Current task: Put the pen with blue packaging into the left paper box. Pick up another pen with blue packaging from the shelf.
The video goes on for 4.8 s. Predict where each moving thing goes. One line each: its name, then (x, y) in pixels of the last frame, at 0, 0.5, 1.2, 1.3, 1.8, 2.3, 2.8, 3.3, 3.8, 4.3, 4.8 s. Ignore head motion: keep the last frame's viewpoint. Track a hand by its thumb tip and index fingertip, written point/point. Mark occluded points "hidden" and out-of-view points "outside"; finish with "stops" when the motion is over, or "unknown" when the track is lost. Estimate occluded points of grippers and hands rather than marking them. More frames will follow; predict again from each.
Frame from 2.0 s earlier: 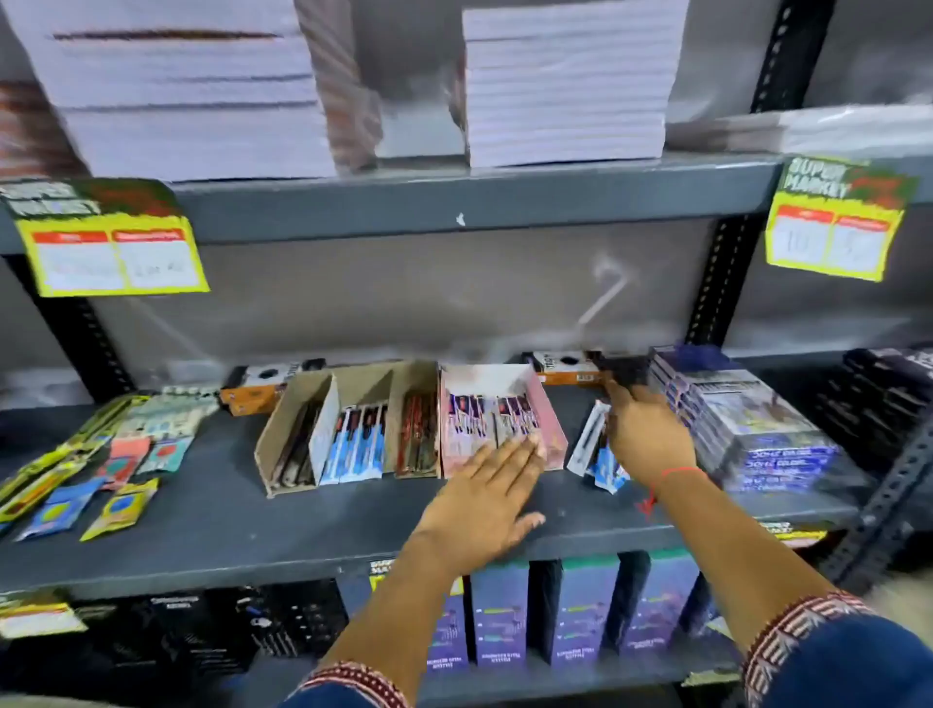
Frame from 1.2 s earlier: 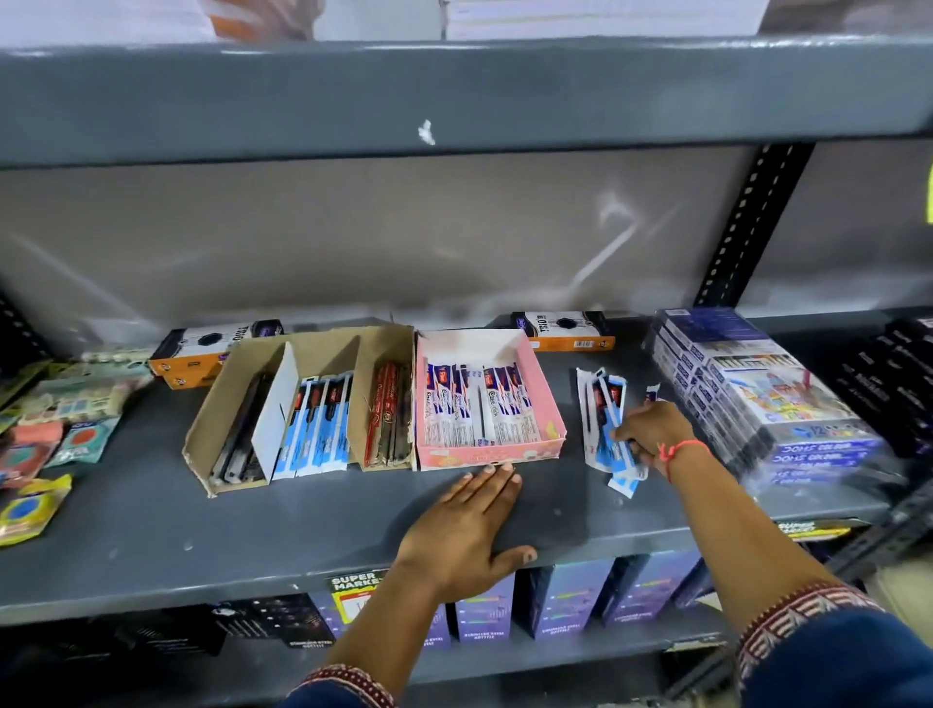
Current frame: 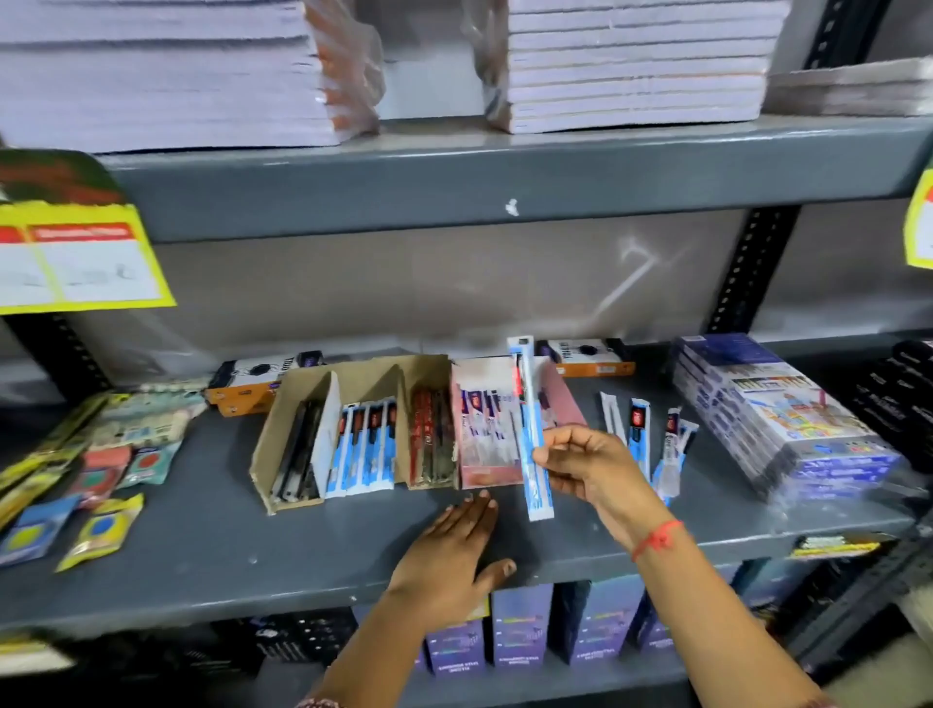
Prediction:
pen in blue packaging: (529, 428) (352, 416) (381, 455) (380, 451) (386, 444) (386, 444) (386, 444) (386, 444) (386, 444) (386, 444) hidden
pen in blue packaging: (639, 438) (639, 438) (639, 438) (639, 438) (639, 438) (639, 438) (640, 434) (595, 392) (516, 406) (461, 422) (365, 411)
left hand: (512, 552)/(495, 490) (366, 522)/(361, 521) (367, 533)/(358, 527) (370, 541)/(361, 514) (443, 549)/(427, 536) (521, 535)/(507, 482) (516, 541)/(507, 482) (520, 535)/(507, 483) (464, 533)/(445, 485) (428, 552)/(412, 490) (341, 539)/(319, 538)
right hand: (530, 458)/(537, 449) (364, 425)/(362, 415) (372, 411)/(374, 411) (379, 400)/(380, 402) (529, 384)/(524, 384) (648, 455)/(660, 438) (651, 450)/(657, 450) (589, 424)/(602, 418) (516, 455)/(523, 447) (467, 457)/(468, 439) (385, 418)/(373, 413)

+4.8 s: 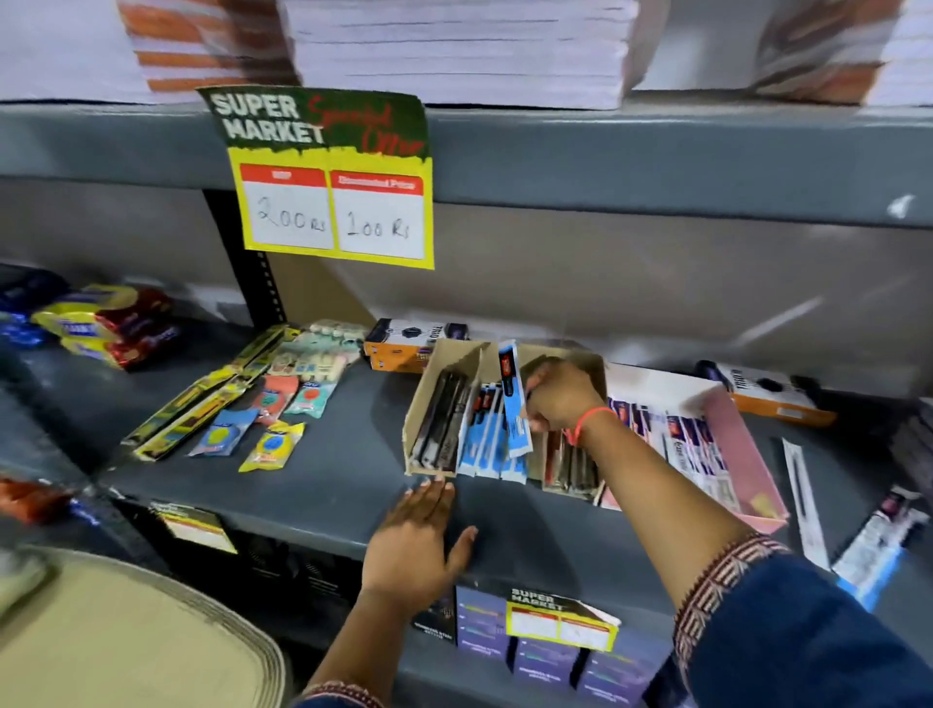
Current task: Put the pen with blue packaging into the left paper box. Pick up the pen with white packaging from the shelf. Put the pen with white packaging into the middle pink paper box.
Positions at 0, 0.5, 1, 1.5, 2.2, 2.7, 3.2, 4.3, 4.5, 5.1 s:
pen in blue packaging: (513, 399) (512, 441) (517, 433) stops
pen in white packaging: (872, 537) (872, 537) (872, 537) (872, 537) (889, 510) (861, 498) (722, 472) (655, 433) (633, 445) (657, 453)
left hand: (470, 521)/(444, 511) (466, 533)/(449, 506) (464, 532)/(447, 505) (573, 586)/(536, 499) (645, 598)/(618, 507) (644, 602)/(618, 509) (620, 585)/(589, 499) (580, 536)/(567, 489) (579, 533)/(568, 488) (583, 548)/(567, 493)
right hand: (533, 412)/(526, 404) (512, 407)/(508, 417) (552, 381)/(548, 382) (792, 462)/(782, 473) (885, 542)/(886, 535) (877, 518)/(857, 505) (716, 516)/(746, 485) (658, 456)/(660, 440) (642, 455)/(642, 443) (727, 458)/(696, 449)

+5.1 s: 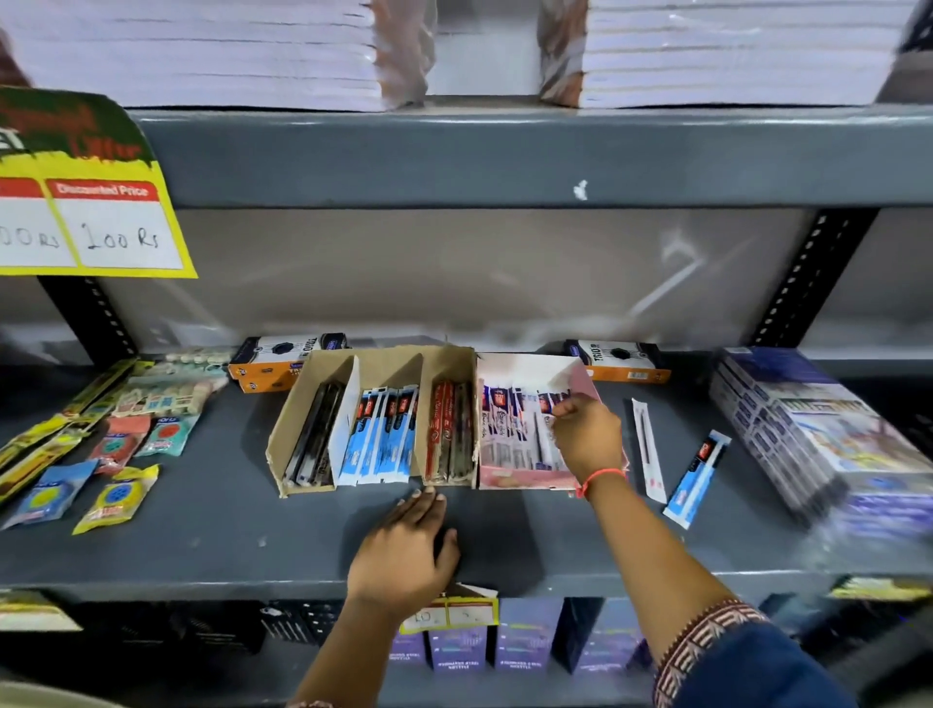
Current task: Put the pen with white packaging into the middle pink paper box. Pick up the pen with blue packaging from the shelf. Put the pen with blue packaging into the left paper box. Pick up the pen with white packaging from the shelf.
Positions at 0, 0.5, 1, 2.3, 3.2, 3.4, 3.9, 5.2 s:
pen in blue packaging: (697, 477) (716, 480) (703, 465) (536, 424) (376, 424) (372, 414) (383, 432) (383, 432)
pen in white packaging: (647, 450) (647, 450) (647, 450) (647, 450) (647, 450) (647, 450) (647, 450) (645, 428)
left hand: (450, 530)/(444, 482) (494, 525)/(483, 488) (492, 527)/(484, 482) (474, 525)/(467, 481) (357, 549)/(353, 529) (355, 549)/(348, 521) (362, 538)/(349, 481) (492, 542)/(479, 536)
right hand: (574, 422)/(551, 419) (692, 489)/(718, 481) (695, 483)/(703, 490) (526, 464)/(534, 462) (384, 417)/(400, 403) (391, 411)/(397, 401) (492, 376)/(483, 390) (653, 444)/(637, 432)

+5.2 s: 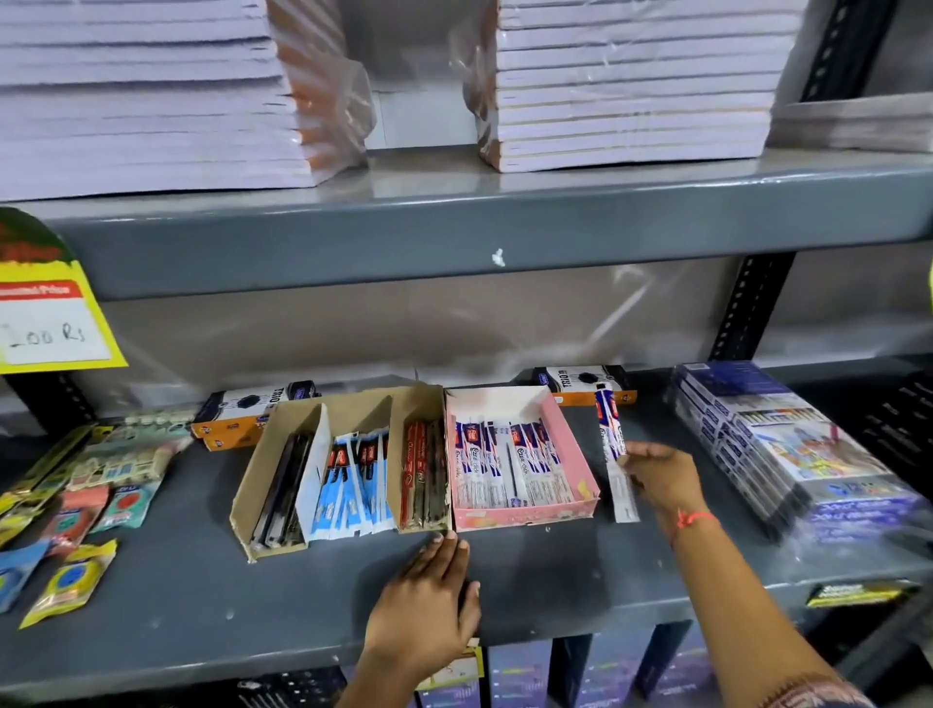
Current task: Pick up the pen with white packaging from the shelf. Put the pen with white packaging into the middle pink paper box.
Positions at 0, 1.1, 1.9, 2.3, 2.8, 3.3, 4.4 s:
pen in white packaging: (615, 454) (555, 451) (522, 455) (519, 457) (524, 454) (546, 431) (543, 457)
left hand: (471, 588)/(460, 582) (472, 569)/(464, 579) (474, 595)/(466, 575) (475, 594)/(466, 572) (473, 593)/(465, 570) (473, 593)/(463, 573) (474, 584)/(465, 524)
right hand: (625, 470)/(609, 458) (574, 446)/(559, 436) (508, 457)/(519, 453) (503, 478)/(511, 467) (527, 467)/(526, 456) (554, 461)/(549, 444) (540, 493)/(537, 483)

